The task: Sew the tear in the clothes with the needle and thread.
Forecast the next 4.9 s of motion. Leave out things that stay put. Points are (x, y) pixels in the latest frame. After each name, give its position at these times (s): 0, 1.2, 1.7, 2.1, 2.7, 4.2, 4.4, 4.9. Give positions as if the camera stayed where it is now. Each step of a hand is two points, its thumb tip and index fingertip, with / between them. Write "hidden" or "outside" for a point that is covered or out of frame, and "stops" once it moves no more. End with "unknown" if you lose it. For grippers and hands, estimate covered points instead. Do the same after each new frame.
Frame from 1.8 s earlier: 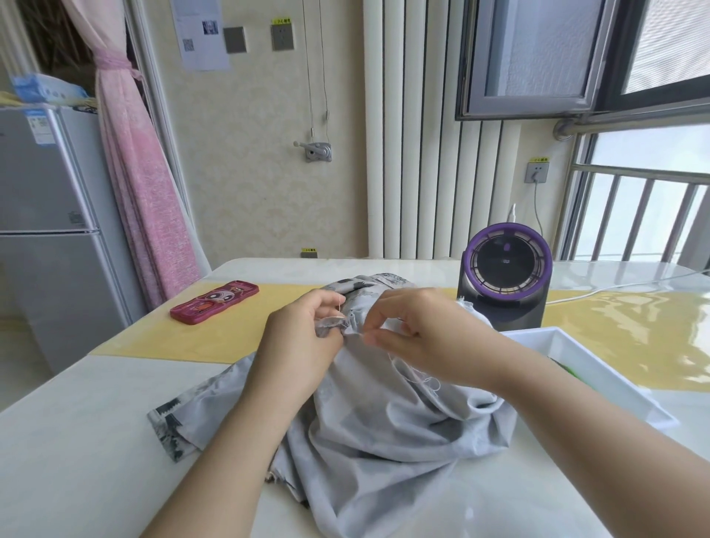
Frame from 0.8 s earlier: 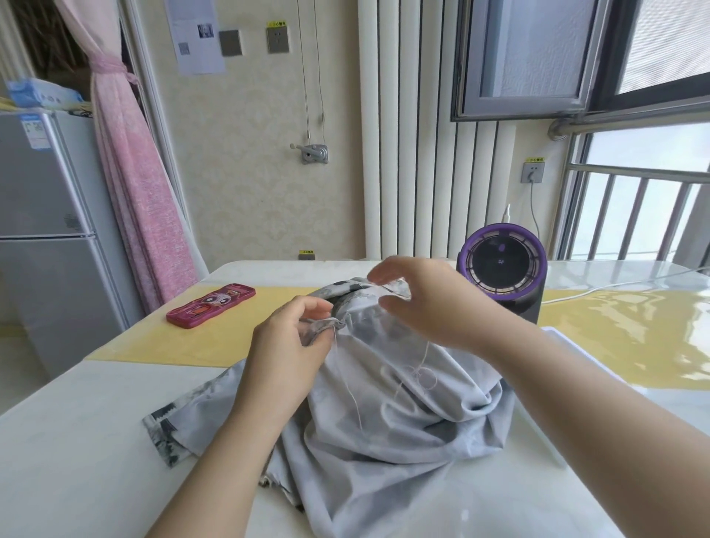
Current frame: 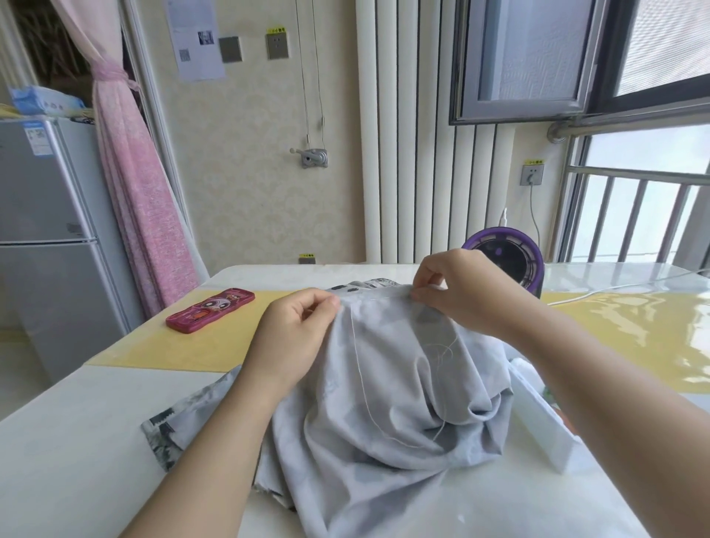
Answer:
grey patterned garment: (372, 399) (364, 410) (365, 407) (363, 409) (365, 407) (361, 410) (361, 410) (364, 405)
sewing needle with white thread: (347, 302) (352, 324) (358, 320) (358, 322) (355, 316) (347, 333) (351, 334) (391, 348)
left hand: (335, 297)/(347, 310) (322, 331)/(322, 328) (342, 335)/(325, 336) (339, 332)/(328, 334) (321, 308)/(309, 326) (354, 320)/(358, 331) (352, 325)/(359, 332) (347, 320)/(353, 325)
right hand: (412, 285)/(411, 287) (386, 317)/(384, 314) (390, 307)/(391, 307) (389, 314)/(394, 311) (386, 319)/(399, 318) (338, 331)/(374, 346) (345, 332)/(363, 345) (365, 362)/(375, 370)

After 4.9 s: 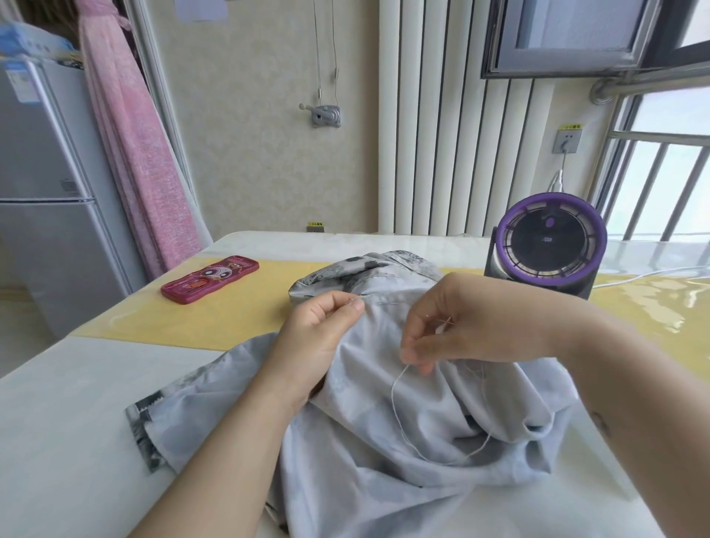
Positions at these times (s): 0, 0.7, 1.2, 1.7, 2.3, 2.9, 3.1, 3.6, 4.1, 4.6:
sewing needle with white thread: (427, 339) (416, 289) (392, 275) (381, 312) (383, 311) (380, 308) (370, 299) (369, 299) (426, 246) (435, 219)
left hand: (369, 300)/(375, 307) (367, 303)/(374, 305) (366, 301)/(373, 306) (365, 301)/(374, 305) (366, 300)/(375, 304) (376, 306)/(381, 310) (361, 293)/(367, 295) (369, 292)/(375, 297) (379, 301)/(386, 306) (377, 298)/(381, 303)
right hand: (393, 356)/(405, 366) (405, 292)/(406, 281) (396, 265)/(378, 281) (388, 308)/(391, 310) (393, 302)/(395, 305) (385, 299)/(384, 295) (377, 300)/(377, 301) (364, 296)/(390, 280) (425, 221)/(416, 241) (426, 227)/(429, 257)

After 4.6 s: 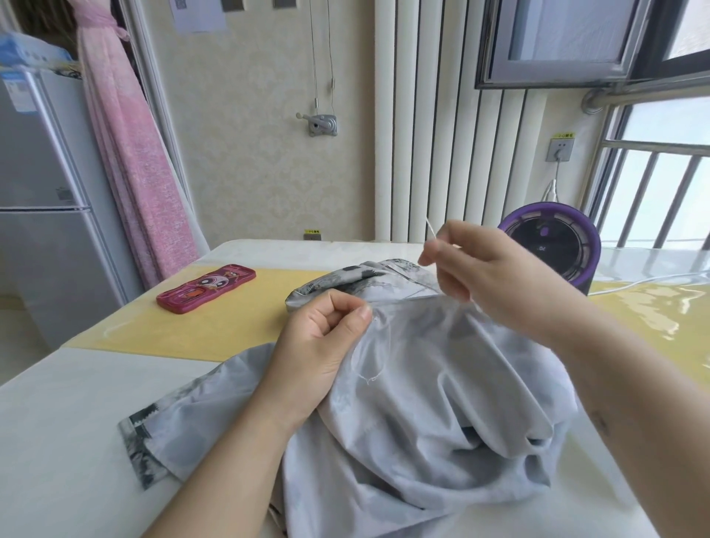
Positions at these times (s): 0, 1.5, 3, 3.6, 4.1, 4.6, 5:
sewing needle with white thread: (432, 230) (453, 230) (438, 231) (382, 306) (381, 307) (386, 307) (397, 266)
right hand: (422, 238)/(426, 268) (461, 233)/(461, 242) (439, 234)/(426, 259) (378, 319)/(368, 304) (396, 326)/(365, 318) (398, 301)/(394, 311) (396, 270)/(390, 267)

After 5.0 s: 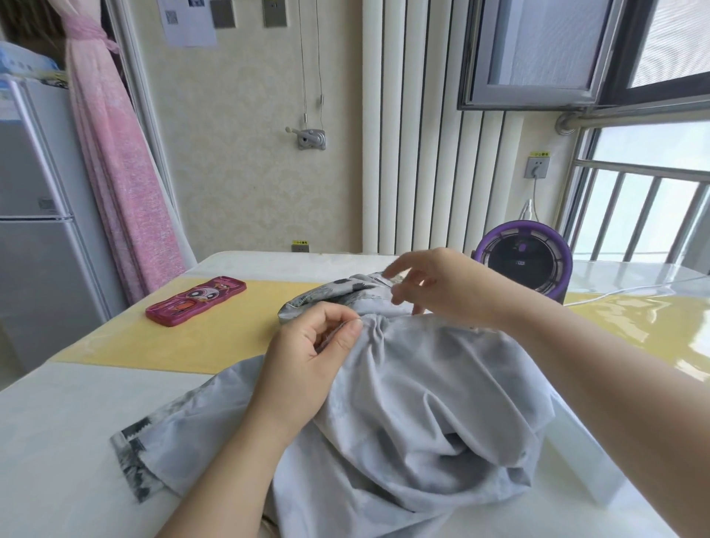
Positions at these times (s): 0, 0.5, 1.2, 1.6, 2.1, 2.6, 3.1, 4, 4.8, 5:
grey patterned garment: (378, 417) (380, 420) (380, 422) (383, 423) (382, 425) (373, 418) (370, 415) (372, 426) (395, 424) (391, 421)
sewing needle with white thread: (387, 281) (422, 321) (377, 280) (404, 182) (432, 125) (512, 96) (568, 125) (392, 241) (463, 302) (437, 293)
left hand: (360, 320)/(362, 324) (358, 326)/(363, 327) (368, 322)/(373, 322) (392, 345)/(387, 351) (386, 361)/(384, 367) (365, 385)/(363, 400) (361, 383)/(358, 401) (348, 342)/(348, 349) (407, 341)/(413, 339) (398, 341)/(402, 335)
right hand: (387, 284)/(381, 281) (418, 343)/(419, 320) (376, 271)/(375, 289) (404, 179)/(400, 184) (435, 116)/(429, 123) (524, 91)/(512, 97) (587, 126)/(574, 121) (403, 265)/(392, 283) (484, 306)/(487, 317) (462, 289)/(447, 304)

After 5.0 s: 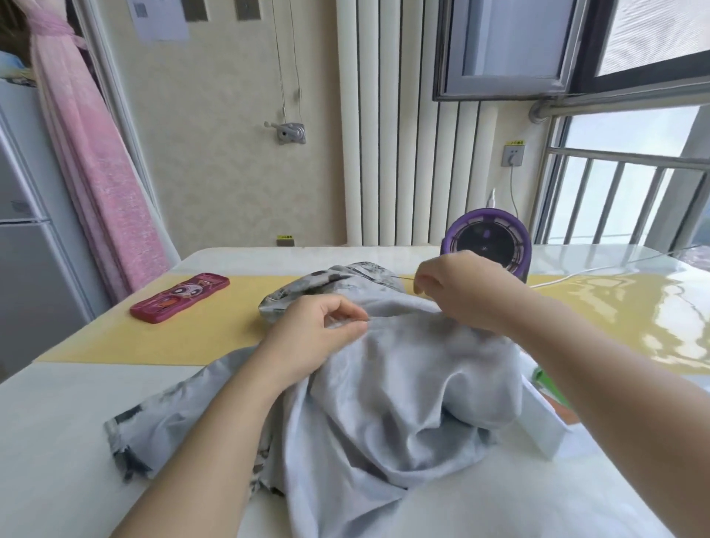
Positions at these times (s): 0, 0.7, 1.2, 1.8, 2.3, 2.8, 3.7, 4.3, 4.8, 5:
sewing needle with white thread: (405, 278) (361, 316) (369, 316) (372, 317) (367, 313) (352, 305) (350, 312) (375, 245) (359, 325) (351, 289)
left hand: (368, 324)/(370, 318) (371, 330)/(366, 316) (365, 328)/(368, 329) (361, 326)/(366, 326) (359, 327)/(364, 325) (354, 320)/(366, 317) (349, 317)/(353, 320) stops
right hand: (427, 274)/(415, 289) (369, 300)/(354, 311) (389, 310)/(379, 320) (395, 309)/(375, 324) (387, 305)/(370, 319) (358, 301)/(344, 300) (346, 312)/(357, 319) (363, 249)/(374, 263) (346, 329)/(360, 333) (345, 288)/(359, 297)

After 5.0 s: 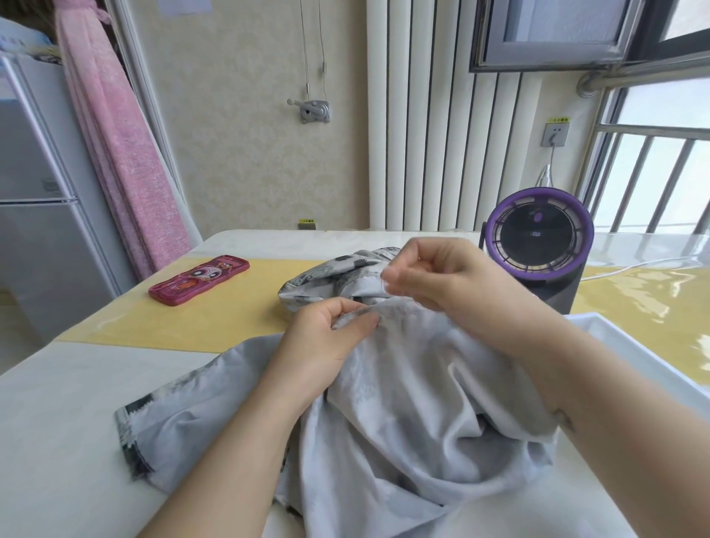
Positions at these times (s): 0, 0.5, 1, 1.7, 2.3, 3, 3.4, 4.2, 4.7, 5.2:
sewing needle with white thread: (384, 277) (393, 298) (417, 305) (387, 316) (388, 316) (374, 312) (381, 286) (438, 247) (447, 227) (406, 254)
left hand: (376, 312)/(380, 314) (376, 309)/(378, 311) (374, 315)/(374, 315) (370, 310)/(371, 314) (367, 309)/(370, 313) (367, 293)/(367, 296) (364, 292)/(366, 296) (383, 305)/(388, 310) (379, 303)/(384, 305) (379, 303)/(382, 305)
right hand: (378, 276)/(394, 286) (393, 299)/(395, 296) (410, 301)/(420, 300) (399, 310)/(401, 333) (402, 313)/(405, 333) (387, 317)/(380, 322) (379, 284)/(394, 279) (434, 219)/(436, 241) (439, 206)/(436, 226) (405, 243)/(407, 260)

